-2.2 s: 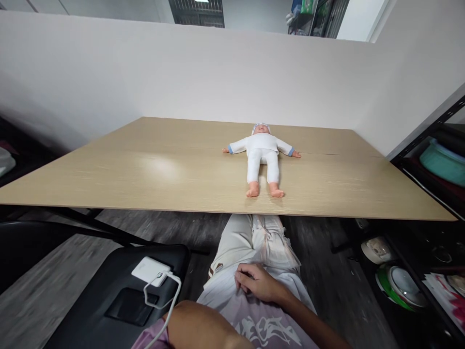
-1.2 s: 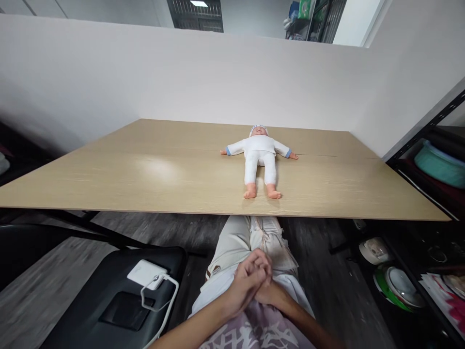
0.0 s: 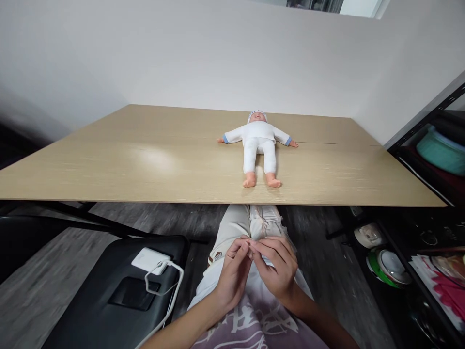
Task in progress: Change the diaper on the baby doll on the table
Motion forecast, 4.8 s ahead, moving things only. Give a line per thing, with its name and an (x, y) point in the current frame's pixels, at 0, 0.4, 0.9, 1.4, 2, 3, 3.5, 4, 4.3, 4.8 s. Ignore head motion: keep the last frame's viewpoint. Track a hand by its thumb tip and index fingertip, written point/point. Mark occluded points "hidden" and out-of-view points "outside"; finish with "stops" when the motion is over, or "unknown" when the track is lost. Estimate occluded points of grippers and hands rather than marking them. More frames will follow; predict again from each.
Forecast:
left hand: (248, 244)/(248, 252) (246, 246)/(247, 254) (246, 246)/(247, 254) (246, 245)/(247, 252) (245, 240)/(246, 250) (251, 243)/(250, 249) (252, 244)/(254, 247) (244, 236)/(248, 238) (244, 240)/(248, 238) (251, 242)/(253, 248)
right hand: (257, 247)/(250, 246) (256, 249)/(251, 248) (256, 248)/(250, 247) (255, 247)/(250, 247) (261, 240)/(257, 239) (258, 239)/(250, 237) (259, 239)/(253, 237) (263, 234)/(258, 232) (257, 239)/(253, 238) (257, 238)/(253, 238)

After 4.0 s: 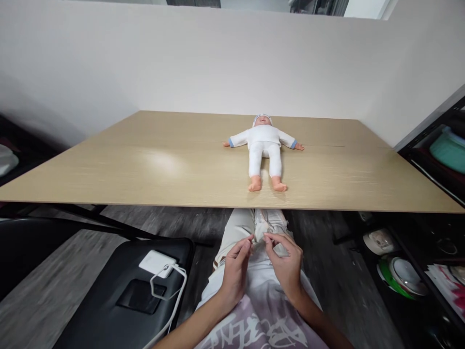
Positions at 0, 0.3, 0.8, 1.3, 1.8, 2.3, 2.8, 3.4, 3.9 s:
white disposable diaper: (270, 228) (270, 228) (270, 228) (270, 228) (270, 228) (275, 232) (282, 242) (269, 238) (266, 239)
left hand: (250, 242)/(254, 243) (250, 245)/(254, 243) (257, 247)/(259, 253) (258, 249)/(251, 254) (251, 240)/(253, 252) (276, 223)/(266, 227) (275, 254)/(269, 231) (264, 236)/(258, 231) (258, 240)/(253, 238)
right hand: (269, 239)/(264, 237) (263, 244)/(260, 244) (263, 244)/(259, 243) (274, 243)/(275, 247) (291, 236)/(289, 237) (279, 225)/(279, 225) (289, 251)/(290, 235) (285, 226)/(296, 221) (255, 214)/(256, 194)

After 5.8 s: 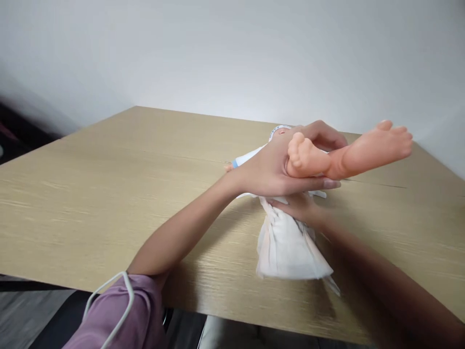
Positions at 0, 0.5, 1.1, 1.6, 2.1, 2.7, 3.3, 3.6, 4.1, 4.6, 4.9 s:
baby doll in white outfit: (283, 163) (290, 170) (290, 181) (289, 181) (287, 177) stops
white disposable diaper: hidden hidden (288, 228) (288, 228) (290, 215) (287, 198) (285, 207) (286, 208) (286, 208) (286, 200) (280, 202)
left hand: (339, 190)/(345, 155) (322, 223)/(337, 200) (253, 236)/(275, 225) (253, 231)/(276, 230) (279, 219)/(277, 215) (280, 171)/(272, 182) (318, 189)/(311, 181) (315, 196)/(308, 183) (309, 196)/(309, 177) (264, 185)/(264, 174) (246, 194)/(237, 194)

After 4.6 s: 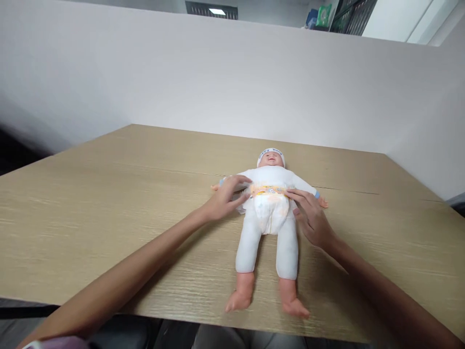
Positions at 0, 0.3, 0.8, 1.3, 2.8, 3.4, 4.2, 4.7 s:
left hand: (251, 194)/(252, 184) (236, 204)/(227, 204) (246, 184)/(232, 196) (260, 183)/(255, 190) (266, 229)/(255, 234) (264, 229)/(259, 229) (265, 226)/(258, 223) (265, 224)/(257, 230)
right hand: (293, 209)/(284, 194) (263, 192)/(268, 192) (255, 193)/(267, 194) (261, 188)/(271, 194) (275, 238)/(274, 231) (274, 237)/(276, 231) (281, 225)/(287, 226) (279, 228)/(282, 232)

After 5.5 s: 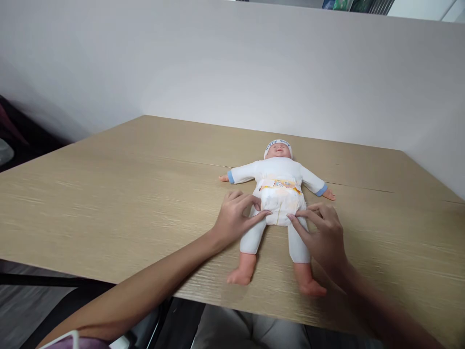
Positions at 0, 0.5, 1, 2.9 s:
baby doll in white outfit: (278, 177) (278, 177) (278, 180) outside
white disposable diaper: (279, 202) (281, 202) (280, 203) outside
left hand: (269, 213)/(258, 208) (267, 202)/(276, 186) (254, 178)/(248, 168) unknown
right hand: (293, 215)/(297, 218) (296, 208)/(292, 189) (303, 184)/(309, 171) outside

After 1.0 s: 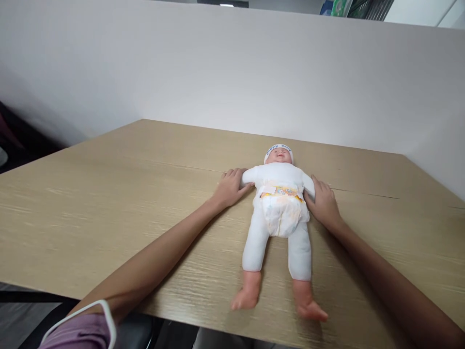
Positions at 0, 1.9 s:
baby doll in white outfit: (279, 185) outside
white disposable diaper: (281, 209) outside
right hand: (305, 190)/(311, 176) outside

